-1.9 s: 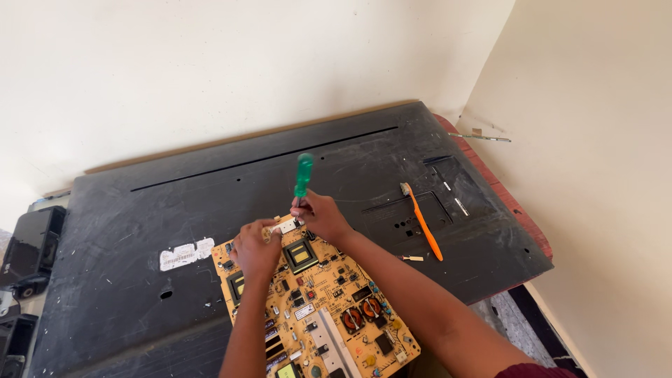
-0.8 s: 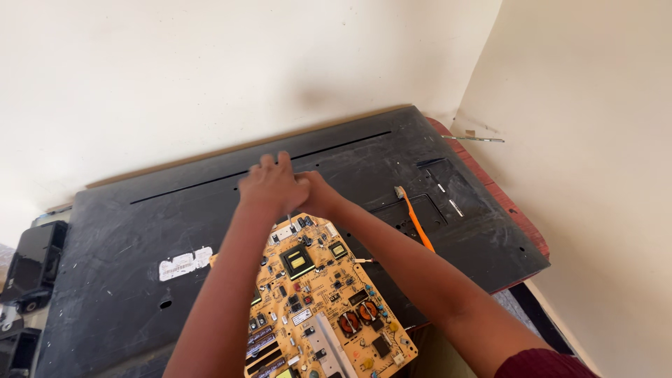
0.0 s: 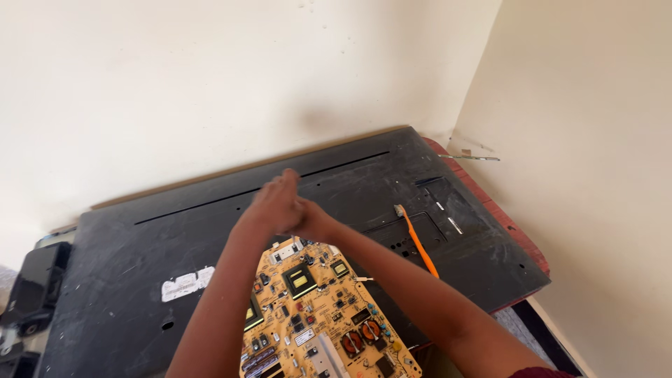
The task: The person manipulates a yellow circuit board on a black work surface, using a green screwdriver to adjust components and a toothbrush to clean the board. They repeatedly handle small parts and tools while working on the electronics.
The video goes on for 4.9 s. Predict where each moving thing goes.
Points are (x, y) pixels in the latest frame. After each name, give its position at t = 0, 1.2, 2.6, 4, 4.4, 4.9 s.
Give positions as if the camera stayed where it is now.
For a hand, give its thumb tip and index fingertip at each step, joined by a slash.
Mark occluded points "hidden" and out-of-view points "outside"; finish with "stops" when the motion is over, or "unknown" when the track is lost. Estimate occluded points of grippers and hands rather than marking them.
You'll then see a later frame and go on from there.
left hand: (299, 208)/(293, 181) (276, 201)/(275, 202) (270, 207)/(256, 210) (295, 208)/(293, 188) (279, 195)/(263, 186) (283, 214)/(279, 184)
right hand: (277, 231)/(275, 203) (273, 218)/(282, 212) (263, 236)/(268, 222) (281, 235)/(273, 221) (281, 224)/(282, 216) (279, 225)/(283, 214)

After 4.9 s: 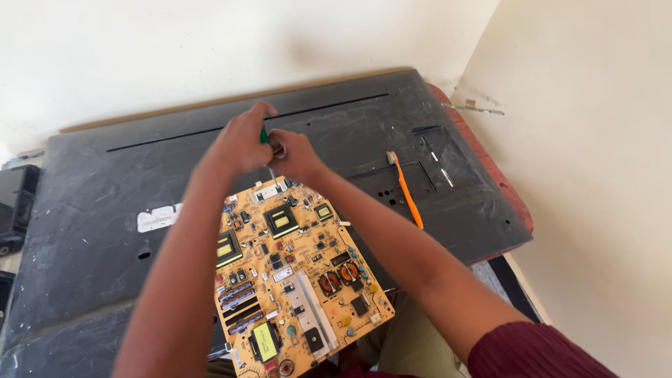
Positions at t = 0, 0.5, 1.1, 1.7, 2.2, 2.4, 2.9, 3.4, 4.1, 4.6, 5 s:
green-handled screwdriver: (268, 147) (269, 156) (297, 142) (349, 263) (324, 249) (325, 249) (238, 227) (242, 229) (219, 258) (212, 261) (214, 251)
left hand: (269, 147)/(266, 114) (271, 138)/(257, 126) (250, 160)/(237, 139) (298, 329)/(279, 303) (299, 329)/(282, 304) (299, 330)/(282, 303) (236, 304)/(210, 289) (235, 298)/(212, 285) (219, 212)/(181, 236) (192, 247)/(199, 231) (217, 238)/(190, 214)
right hand: (265, 160)/(270, 149) (268, 172)/(264, 165) (279, 161)/(282, 157) (309, 290)/(308, 278) (295, 287)/(297, 283) (295, 287)/(297, 284) (226, 274)/(232, 266) (233, 273)/(238, 268) (229, 286)/(245, 275) (215, 271)/(196, 246) (214, 270)/(202, 237)

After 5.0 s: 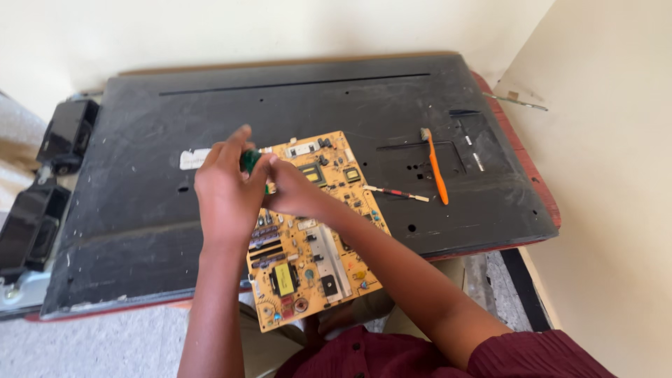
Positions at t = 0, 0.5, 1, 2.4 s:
green-handled screwdriver: (259, 178) (252, 178) (244, 178) (260, 182)
left hand: (267, 160)/(248, 135) (255, 153)/(221, 121) (260, 153)/(222, 162) (257, 156)/(233, 168)
right hand: (254, 201)/(248, 170) (245, 188)/(240, 174) (252, 200)/(249, 182) (251, 197)/(252, 175)

